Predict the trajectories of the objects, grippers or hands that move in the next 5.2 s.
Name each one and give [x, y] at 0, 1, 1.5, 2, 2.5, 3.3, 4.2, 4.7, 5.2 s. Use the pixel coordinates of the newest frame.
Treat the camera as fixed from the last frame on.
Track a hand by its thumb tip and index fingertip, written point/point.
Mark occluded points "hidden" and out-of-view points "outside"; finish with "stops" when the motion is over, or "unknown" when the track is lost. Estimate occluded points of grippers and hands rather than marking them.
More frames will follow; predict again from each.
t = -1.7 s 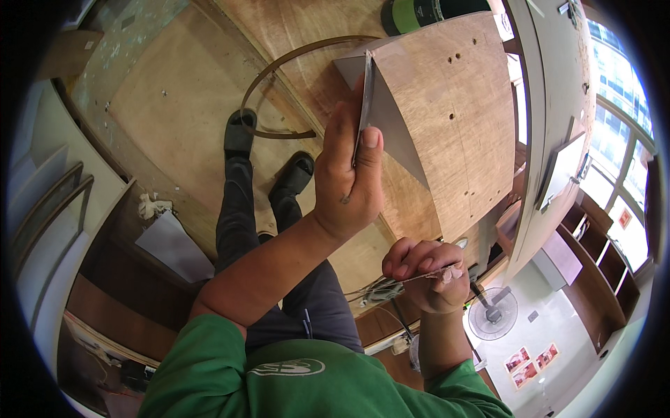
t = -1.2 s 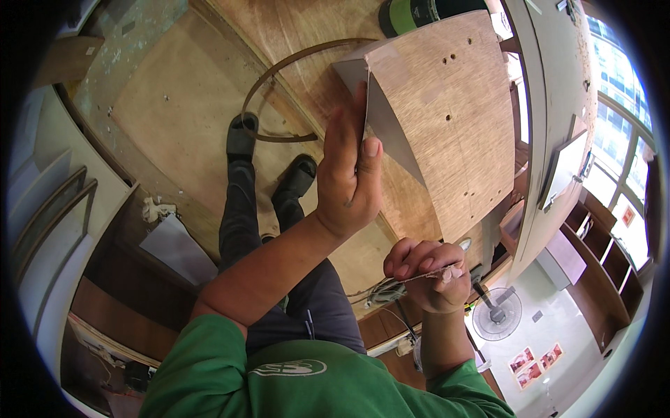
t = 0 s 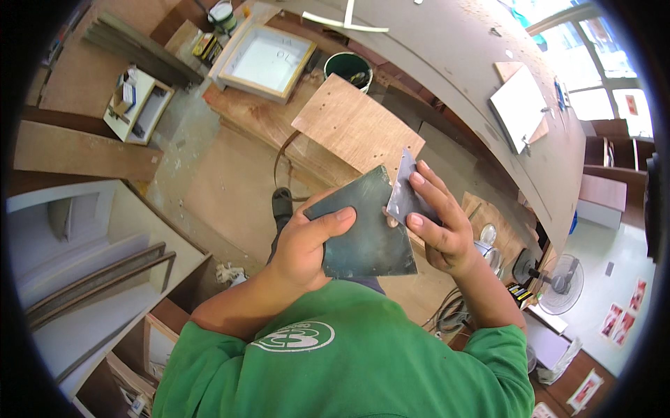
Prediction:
grey-green metal scraper plate: [364, 230] [311, 229] [226, 100] [271, 116] [431, 284] [498, 379] [484, 372] [490, 400] [467, 416]
dark blue metal scraper plate: [408, 193] [374, 252] [361, 319] [363, 329] [441, 337] [472, 387] [475, 374] [467, 407] [462, 417]
left hand: [347, 213]/[373, 194] [293, 188]/[327, 193] [208, 85]/[226, 79] [247, 91]/[267, 85] [439, 275]/[442, 261] [508, 375]/[508, 370] [497, 369]/[491, 366] [501, 397]/[501, 393] [476, 416]/[472, 413]
right hand: [424, 220]/[404, 218] [390, 256]/[386, 246] [366, 319]/[365, 316] [371, 328]/[369, 328] [450, 340]/[448, 331] [478, 392]/[476, 388] [478, 382]/[477, 375] [468, 412]/[469, 407] outside

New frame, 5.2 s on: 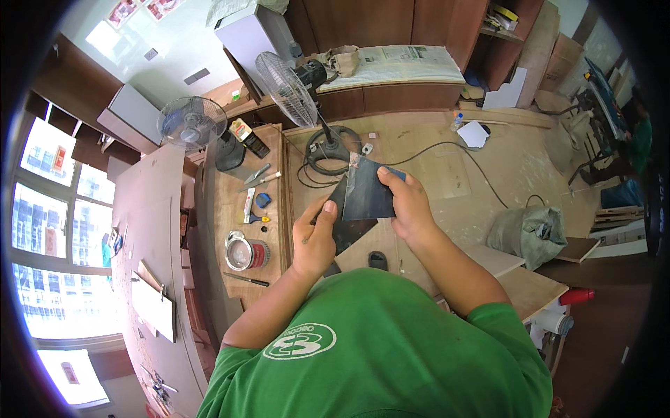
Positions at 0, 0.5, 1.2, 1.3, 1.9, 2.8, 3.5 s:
grey-green metal scraper plate: [345, 223] [337, 208] [345, 206] [344, 206] [323, 196] [420, 176] [428, 169]
dark blue metal scraper plate: [371, 189] [388, 177] [402, 168] [401, 167] [390, 191] [418, 225] [424, 208]
left hand: [330, 203]/[340, 202] [309, 193]/[325, 189] [319, 195]/[336, 189] [318, 195]/[334, 188] [291, 189]/[307, 177] [389, 172]/[395, 157] [340, 196]/[342, 203]
right hand: [383, 170]/[374, 174] [398, 158]/[384, 161] [424, 155]/[413, 154] [427, 155]/[414, 155] [406, 187]/[403, 172] [434, 198]/[435, 209] [448, 187]/[445, 192]

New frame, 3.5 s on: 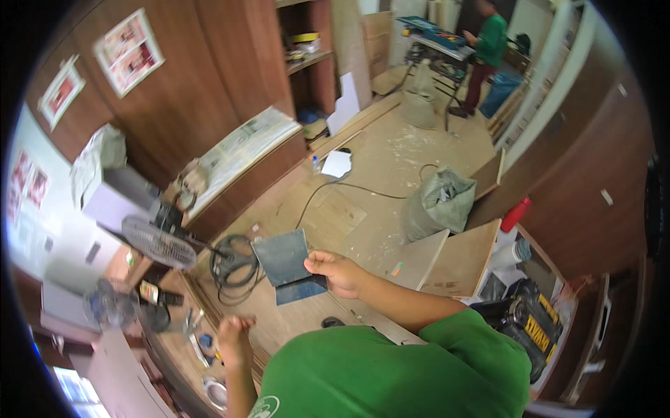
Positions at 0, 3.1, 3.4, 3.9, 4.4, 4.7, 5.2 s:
grey-green metal scraper plate: [283, 257] [397, 294] [413, 298] [444, 283] [465, 302] [470, 278] [477, 213]
dark blue metal scraper plate: [300, 291] [354, 303] [372, 307] [400, 312] [428, 316] [436, 288] [434, 186]
left hand: [233, 320]/[241, 322] [176, 156]/[273, 216] [200, 374]/[240, 371] [221, 322]/[248, 302] [398, 259]/[403, 257] [411, 264]/[413, 270] [427, 178]/[430, 188]
right hand: [309, 260]/[310, 264] [383, 318]/[373, 321] [388, 323]/[381, 324] [429, 321]/[423, 324] [455, 324]/[447, 330] [454, 299]/[447, 301] [467, 227]/[464, 229]

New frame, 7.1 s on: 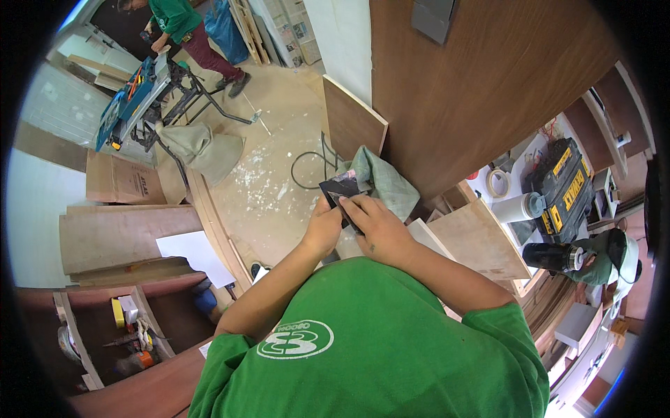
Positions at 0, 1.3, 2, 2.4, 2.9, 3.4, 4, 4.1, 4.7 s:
grey-green metal scraper plate: [347, 212] [347, 197] [349, 205] [351, 195] [354, 188] [353, 198] [359, 190] [360, 187] [361, 183]
left hand: [344, 205]/[348, 186] [352, 211]/[358, 190] [350, 212]/[354, 190] [346, 214]/[350, 191] [348, 220]/[351, 194] [348, 212]/[351, 193] [352, 215]/[357, 197] [352, 213]/[358, 196] [355, 206]/[360, 188]
right hand: [362, 236]/[345, 199] [358, 216]/[347, 186] [356, 219]/[346, 192] [357, 210]/[349, 184] [360, 203]/[352, 181] [357, 212]/[353, 187] [363, 201]/[358, 184] [364, 199]/[359, 182] [364, 198]/[361, 179]

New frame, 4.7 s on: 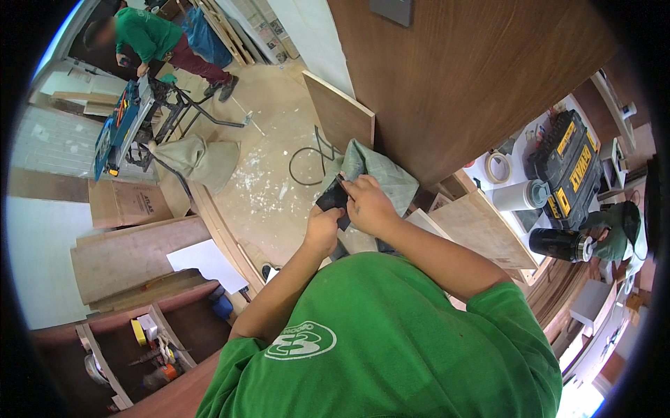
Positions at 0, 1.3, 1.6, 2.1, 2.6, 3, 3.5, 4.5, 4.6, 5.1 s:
grey-green metal scraper plate: [345, 188] [375, 181] [373, 186] [378, 191] [377, 191] [388, 222] [413, 215] [371, 208] [369, 208] [420, 261]
dark blue metal scraper plate: [332, 201] [322, 204] [337, 200] [328, 201] [324, 203] [330, 217] [315, 224] [332, 340] [334, 343] [316, 339]
left hand: [342, 213]/[346, 192] [319, 196]/[317, 188] [329, 185]/[333, 183] [318, 187]/[321, 186] [313, 190]/[315, 188] [325, 206]/[327, 205] [306, 215]/[309, 214] [324, 338]/[322, 340] [327, 341]/[325, 343] [307, 337]/[307, 337]
right hand: [350, 203]/[345, 183] [374, 174]/[375, 167] [369, 178]/[363, 170] [378, 190]/[374, 182] [382, 199]/[378, 192] [387, 211]/[385, 212] [408, 207]/[414, 200] [373, 214]/[367, 205] [378, 215]/[366, 208] [419, 225]/[418, 220]

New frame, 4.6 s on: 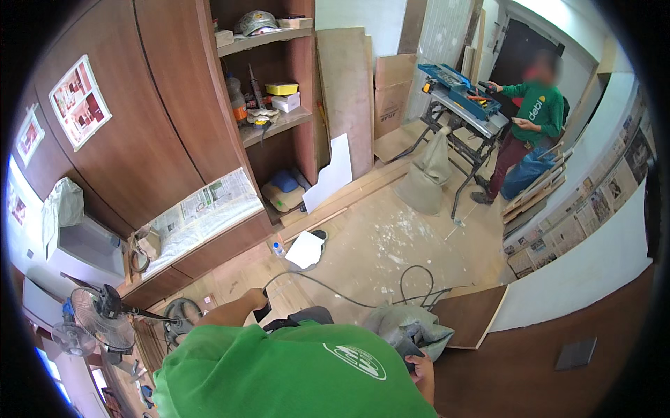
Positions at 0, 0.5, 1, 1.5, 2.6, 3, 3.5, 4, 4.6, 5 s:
grey-green metal scraper plate: [409, 353] [352, 394] outside outside [196, 398] [190, 399] [182, 416] [170, 403] outside outside
dark blue metal scraper plate: [262, 307] [264, 287] [263, 284] [289, 275] [343, 356] [342, 364] outside outside outside outside
left hand: [266, 301]/[260, 297] [269, 280]/[265, 277] [272, 283]/[269, 279] [297, 274]/[295, 268] [344, 363]/[351, 359] [338, 371]/[350, 365] outside outside outside outside
right hand: [404, 361]/[408, 350] [373, 388]/[377, 387] [296, 417]/outside outside [199, 402]/[192, 392] [191, 403]/[188, 396] outside/[179, 413] [170, 405]/[167, 400] outside outside

